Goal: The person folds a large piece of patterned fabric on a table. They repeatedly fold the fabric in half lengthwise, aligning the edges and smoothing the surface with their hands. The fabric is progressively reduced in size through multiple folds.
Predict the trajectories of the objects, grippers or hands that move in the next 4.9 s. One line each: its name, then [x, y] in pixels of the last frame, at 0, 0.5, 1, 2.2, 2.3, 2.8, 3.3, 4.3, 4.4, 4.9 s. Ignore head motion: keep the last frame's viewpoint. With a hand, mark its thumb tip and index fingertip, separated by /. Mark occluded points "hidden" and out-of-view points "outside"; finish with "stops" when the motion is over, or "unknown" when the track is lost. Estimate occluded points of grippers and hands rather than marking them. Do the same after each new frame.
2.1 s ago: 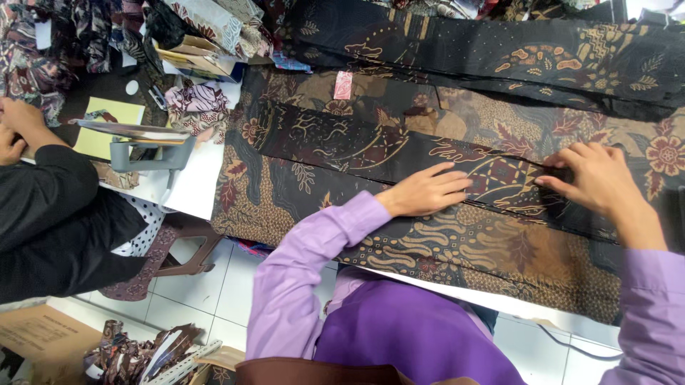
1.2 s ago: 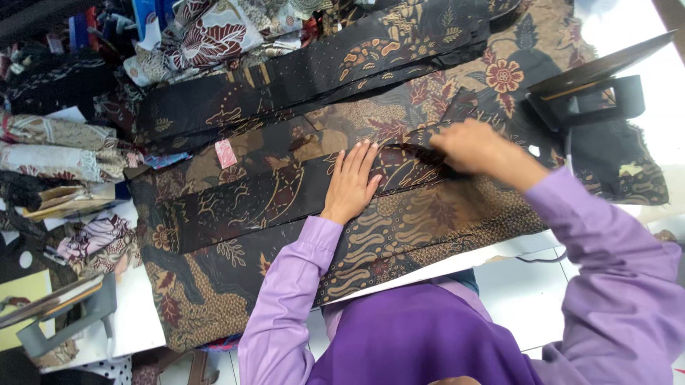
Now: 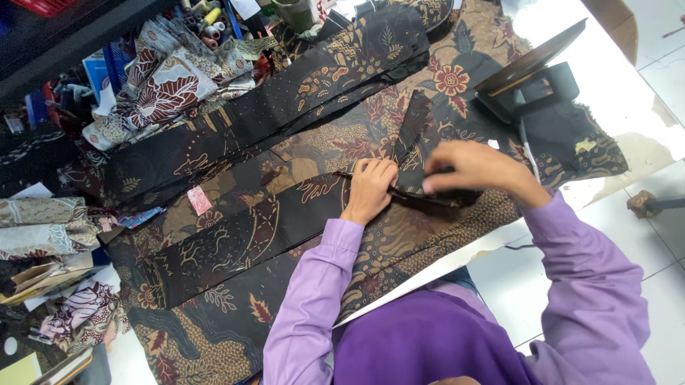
stack of black batik strips with plain dark backing: [302, 209] [304, 204] [315, 200] [305, 217] [302, 215] [300, 211] [309, 212] [338, 159] [303, 152] [258, 155]
left hand: [389, 184]/[392, 179] [394, 193]/[395, 176] [400, 188]/[395, 173] [386, 176]/[369, 156] [385, 176]/[368, 156] [387, 179]/[367, 150] [397, 186]/[388, 156] [439, 114]/[412, 106] [355, 109]/[334, 102] [69, 210]/[73, 198]
right hand: [430, 183]/[429, 166] [441, 134]/[421, 129] [467, 142]/[453, 137] [410, 3]/outside outside [420, 157]/[417, 146] [417, 216]/[413, 206] [300, 237]/[299, 221] [307, 216]/[306, 203] [422, 102]/[406, 88]

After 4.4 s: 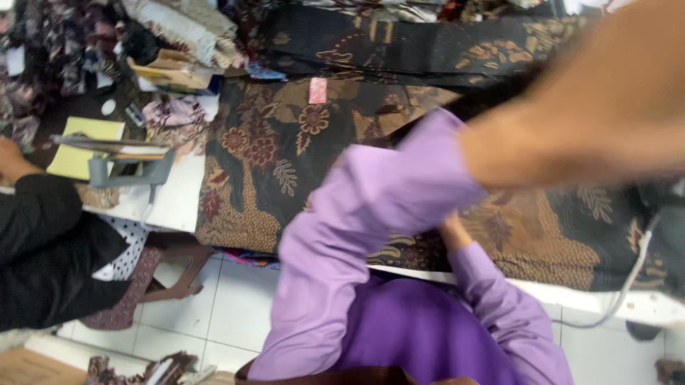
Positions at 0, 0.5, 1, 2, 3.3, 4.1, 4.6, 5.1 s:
stack of black batik strips with plain dark backing: [482, 102] [471, 71] [452, 130] [456, 127] [426, 127] [451, 130] [456, 154] [489, 143]
left hand: [600, 90]/[580, 70] [271, 7]/[278, 0] [269, 86]/[282, 87] [359, 155]/[361, 149] [319, 140]/[314, 110] [247, 129]/[247, 122] [272, 144]/[257, 122] [390, 182]/[394, 173]
right hand: [419, 163]/[426, 152] [633, 139]/[635, 113] [588, 178]/[580, 155] [548, 183]/[548, 170] [527, 155]/[541, 119] [592, 176]/[598, 152] [577, 177]/[578, 155] [538, 210]/[547, 191]

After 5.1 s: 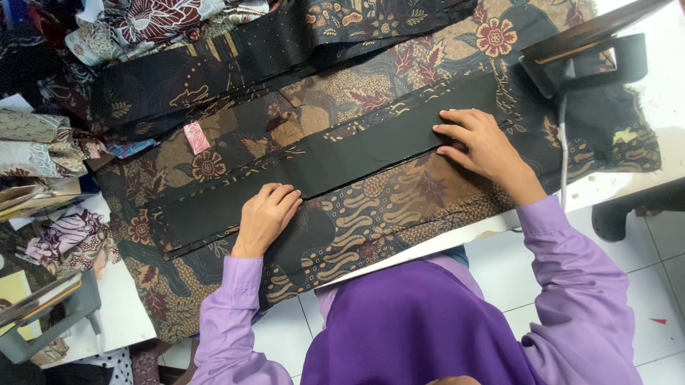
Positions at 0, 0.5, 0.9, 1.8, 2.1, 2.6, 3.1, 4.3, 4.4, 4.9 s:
stack of black batik strips with plain dark backing: [337, 156] [344, 161] [344, 161] [344, 161] [344, 161] [327, 153] [323, 149] [322, 156] stops
single batik strip with plain dark backing: hidden [335, 151] [333, 149] [352, 207] [356, 211] stops
left hand: [298, 201]/[296, 190] [283, 189]/[286, 179] [277, 189]/[279, 182] [219, 271]/[225, 254] [215, 219]/[194, 188] [216, 209]/[202, 187] [209, 192]/[197, 175] [213, 112]/[176, 121] [230, 110]/[193, 105] [277, 92]/[284, 82]
right hand: [440, 150]/[438, 128] [441, 138]/[437, 126] [425, 136]/[423, 116] [494, 178]/[482, 164] [473, 133]/[469, 115] [449, 105]/[435, 71] [447, 90]/[442, 72] [314, 52]/[288, 36] [318, 69]/[290, 39] [317, 43]/[297, 30]

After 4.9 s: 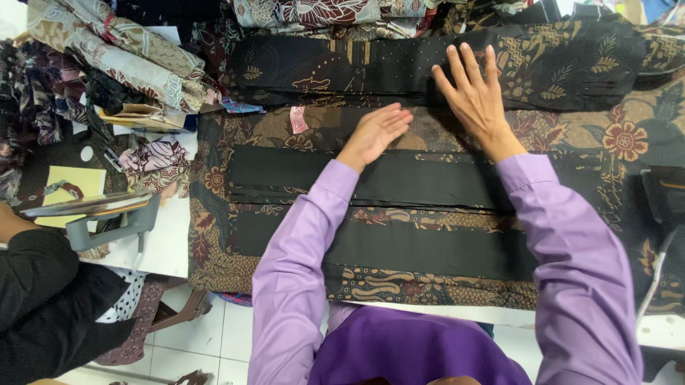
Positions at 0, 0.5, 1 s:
stack of wider black batik pieces with gold leaf motifs: [428, 71] [422, 68] [441, 64]
left hand: [390, 112]/[398, 106] [387, 99]/[395, 97] [330, 61]/[336, 52]
right hand: [452, 87]/[442, 70] [484, 55]/[472, 41] [517, 76]/[505, 58]

